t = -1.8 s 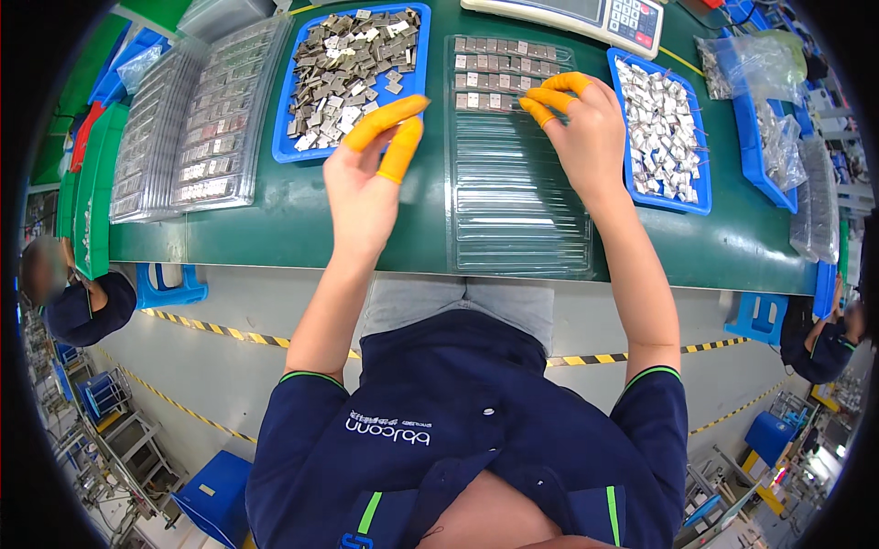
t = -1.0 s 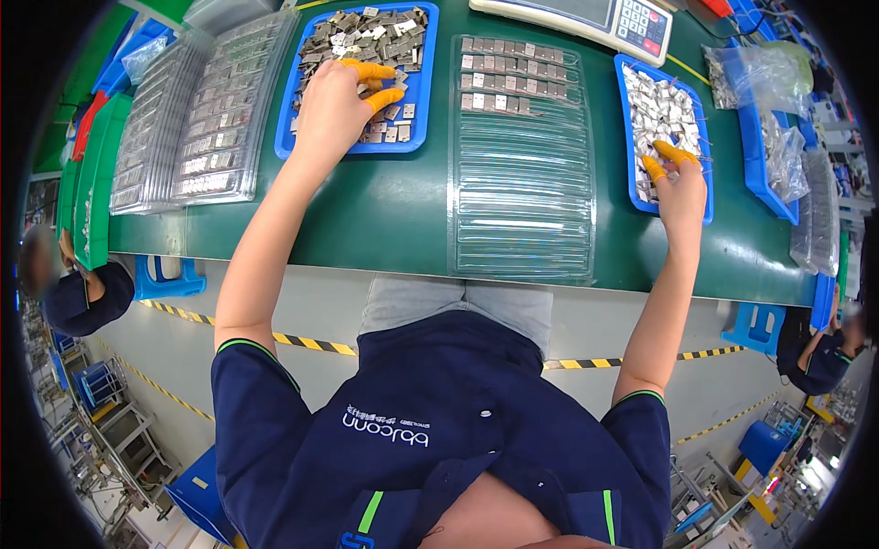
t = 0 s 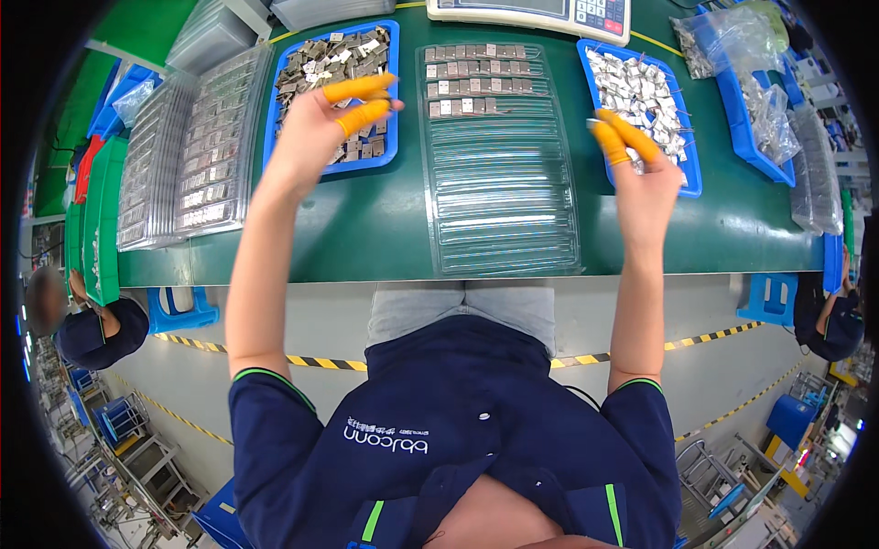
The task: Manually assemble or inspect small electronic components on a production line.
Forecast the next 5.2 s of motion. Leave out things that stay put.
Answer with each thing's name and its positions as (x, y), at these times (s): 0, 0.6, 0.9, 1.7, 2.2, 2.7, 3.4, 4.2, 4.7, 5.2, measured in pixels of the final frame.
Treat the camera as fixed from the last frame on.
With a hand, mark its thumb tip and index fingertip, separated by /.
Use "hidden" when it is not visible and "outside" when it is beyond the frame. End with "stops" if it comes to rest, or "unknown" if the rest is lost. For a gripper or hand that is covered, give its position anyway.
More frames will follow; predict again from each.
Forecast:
metal connector shell: (390, 91) (482, 133) (493, 142) (476, 155) (485, 162) (506, 215) (500, 104) stops
white wired connector insert: (592, 122) (496, 135) (504, 137) (506, 150) (501, 158) (515, 213) hidden hidden hidden hidden
metal connector shell: hidden hidden hidden hidden hidden hidden hidden hidden (369, 95) (418, 106)
white wired connector insert: hidden hidden hidden hidden hidden hidden hidden hidden (649, 115) (628, 107)
left hand: (378, 106)/(388, 85) (476, 146)/(468, 118) (480, 149)/(488, 136) (466, 166)/(458, 140) (475, 174)/(470, 151) (490, 217)/(493, 194) (404, 218)/(406, 197) (363, 100)/(351, 90) (369, 100)/(359, 86) (406, 113)/(421, 104)
right hand: (605, 136)/(609, 115) (507, 158)/(511, 130) (516, 158)/(518, 130) (520, 160)/(518, 134) (518, 165)/(517, 145) (510, 223)/(503, 196) (529, 101)/(525, 87) (644, 138)/(647, 118) (661, 130)/(667, 122) (637, 124)/(642, 105)

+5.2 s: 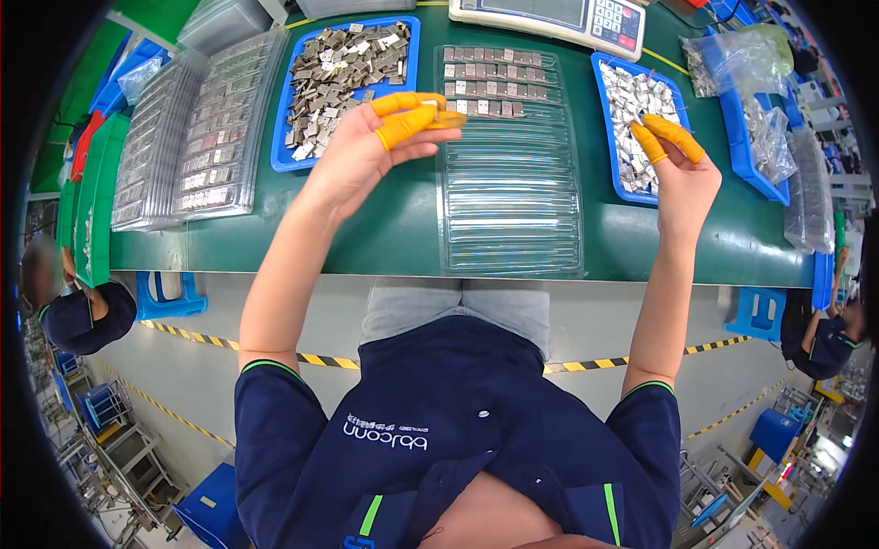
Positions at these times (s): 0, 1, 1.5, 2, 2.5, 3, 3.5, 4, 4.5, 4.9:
metal connector shell: (433, 104) (492, 158) (497, 197) (508, 217) (526, 108) stops
white wired connector insert: (636, 121) (504, 152) (508, 201) (513, 220) hidden hidden hidden hidden hidden hidden
metal connector shell: hidden hidden hidden hidden hidden hidden hidden hidden (380, 110) (443, 141)
left hand: (426, 109)/(439, 102) (479, 173)/(481, 144) (479, 208)/(481, 183) (487, 226)/(493, 205) (431, 171)/(435, 149) (358, 183)/(352, 159) (344, 134)/(341, 110) (373, 129)/(371, 109) (370, 118)/(373, 103) (425, 150)/(434, 124)
right hand: (643, 137)/(649, 119) (522, 165)/(521, 139) (521, 209)/(519, 184) (510, 228)/(509, 206) (555, 109)/(548, 94) (546, 123)/(542, 111) (632, 150)/(639, 132) (640, 153)/(650, 138) (646, 156)/(649, 145) (656, 148)/(657, 138)

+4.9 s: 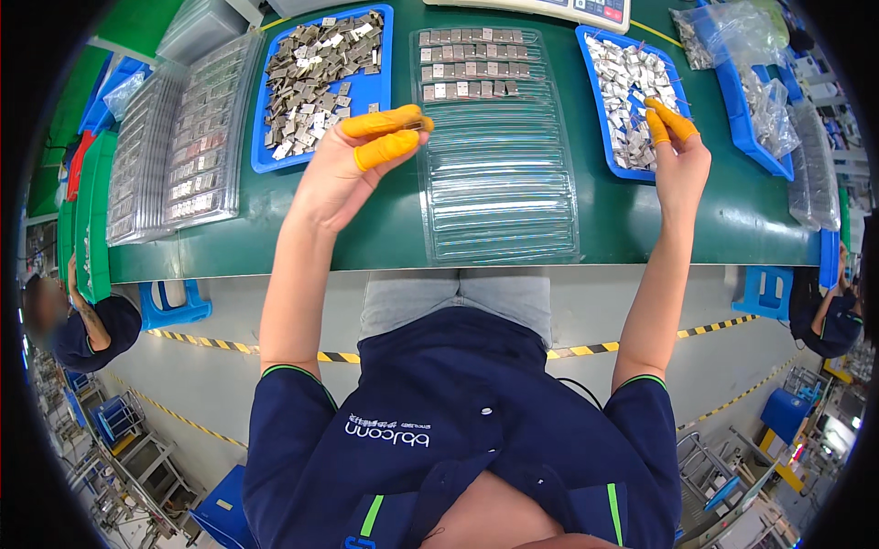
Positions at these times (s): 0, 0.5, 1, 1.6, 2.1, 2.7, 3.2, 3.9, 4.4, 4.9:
metal connector shell: (420, 126) (479, 179) (484, 177) (497, 188) (508, 232) (510, 169) (489, 175) (482, 141) (532, 84) (521, 90)
white wired connector insert: (647, 106) (491, 178) (498, 177) (513, 193) (519, 243) hidden hidden hidden hidden hidden
left hand: (401, 137)/(410, 110) (466, 196)/(467, 176) (470, 191)/(466, 166) (484, 200)/(476, 152) (494, 232)/(489, 157) (483, 183)/(480, 173) (482, 179)/(482, 171) (478, 155)/(483, 152) (434, 160)/(442, 163) (396, 204)/(397, 220)
right hand: (650, 122)/(652, 111) (511, 181)/(509, 160) (514, 188)/(516, 162) (517, 200)/(525, 172) (504, 265)/(494, 206) (508, 184)/(514, 155) (516, 188)/(500, 158) (506, 154)/(507, 133) (564, 97)/(557, 84) (550, 100)/(544, 88)

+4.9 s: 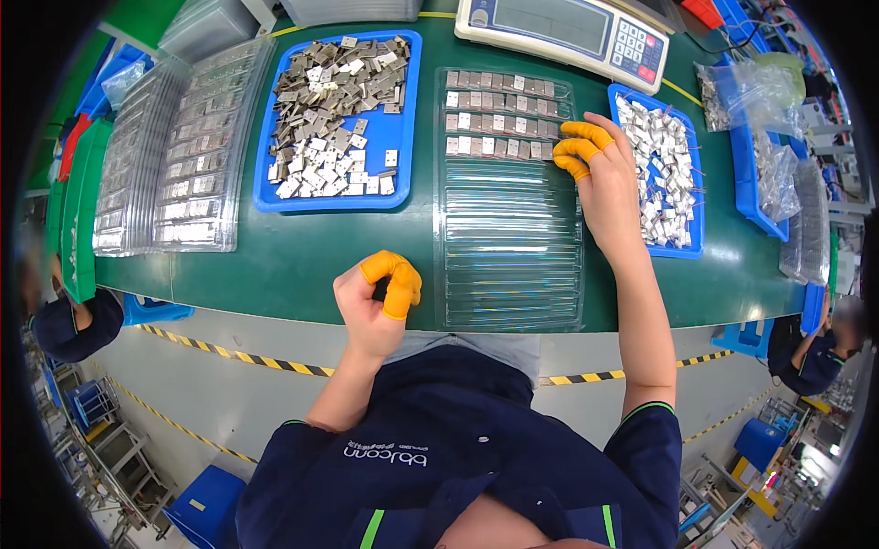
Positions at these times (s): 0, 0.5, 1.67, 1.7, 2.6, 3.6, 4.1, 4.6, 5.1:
metal connector shell: hidden hidden (394, 127) (399, 134) (446, 157) (518, 203) (518, 233) (527, 265) (531, 250)
white wired connector insert: hidden hidden hidden hidden hidden (618, 199) (535, 244) (540, 277) (539, 255)
left hand: (410, 265)/(409, 279) (367, 186)/(363, 168) (383, 140)/(387, 118) (388, 148)/(394, 127) (423, 163)/(433, 143) (498, 216)/(503, 183) (505, 248)/(505, 218) (511, 279)/(513, 249) (520, 269)/(521, 231)
right hand: (573, 162)/(569, 150) (622, 159)/(626, 140) (658, 198)/(666, 186) (657, 197)/(667, 185) (646, 204)/(655, 197) (631, 227)/(632, 193) (551, 251)/(554, 225) (551, 285)/(561, 261) (522, 279)/(527, 250)

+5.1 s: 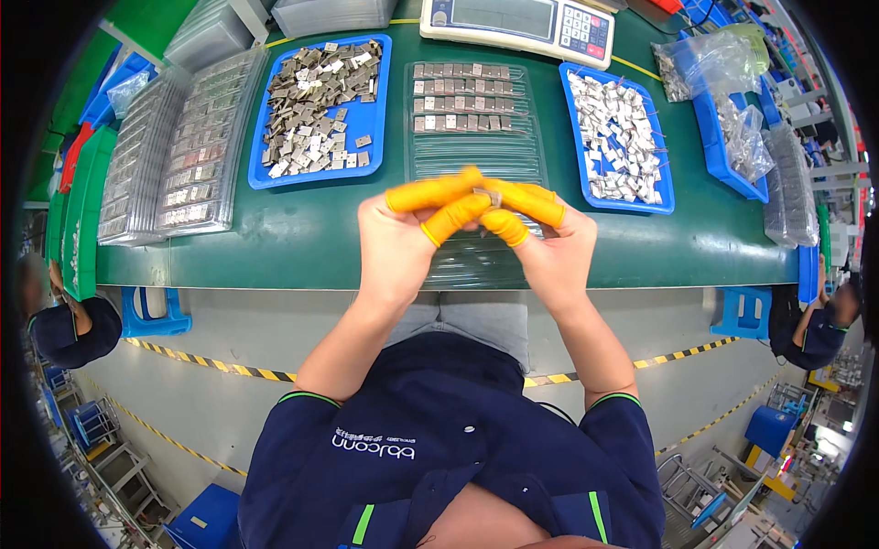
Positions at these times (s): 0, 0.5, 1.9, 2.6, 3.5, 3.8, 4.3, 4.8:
metal connector shell: (490, 198) (479, 180) (508, 99) (517, 128) stops
left hand: (480, 212)/(478, 181) (474, 189)/(471, 179) (501, 103)/(496, 96) (503, 166)/(510, 125) (419, 196)/(417, 159) (422, 201)/(418, 162) (455, 159)/(460, 113) (470, 181)/(464, 128)
right hand: (484, 223)/(486, 198) (505, 209)/(507, 187) (536, 116)/(534, 98) (549, 137)/(538, 129) (564, 113)/(551, 98) (530, 138)/(492, 121) (529, 151)/(488, 129) (524, 158)/(491, 133)

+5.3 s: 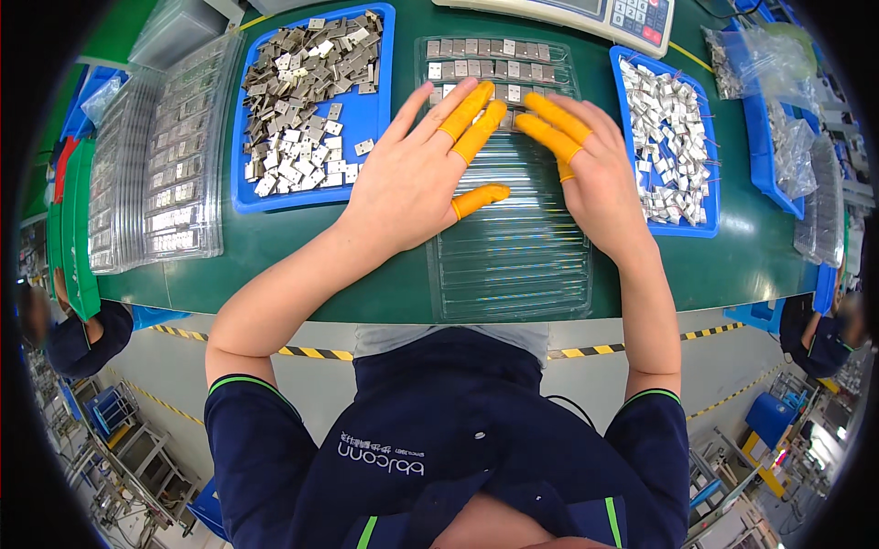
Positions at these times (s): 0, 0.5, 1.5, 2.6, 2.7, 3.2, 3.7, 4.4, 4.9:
metal connector shell: hidden hidden hidden hidden (369, 149) (407, 159) (437, 144) (495, 206) (491, 217)
white wired connector insert: hidden hidden hidden hidden hidden hidden (707, 146) (510, 210) (504, 221)
left hand: (501, 184)/(494, 115) (450, 135)/(448, 100) (477, 318)/(485, 245) (363, 160)/(359, 138) (371, 159)/(366, 140) (391, 169)/(392, 146) (420, 156)/(418, 130) (472, 208)/(477, 181) (473, 226)/(475, 199)
right hand: (570, 156)/(532, 126) (599, 150)/(583, 123) (671, 163)/(685, 149) (694, 161)/(701, 156) (697, 163)/(704, 157) (677, 165)/(684, 150) (708, 155)/(716, 150) (528, 228)/(532, 192) (519, 244)/(521, 212)

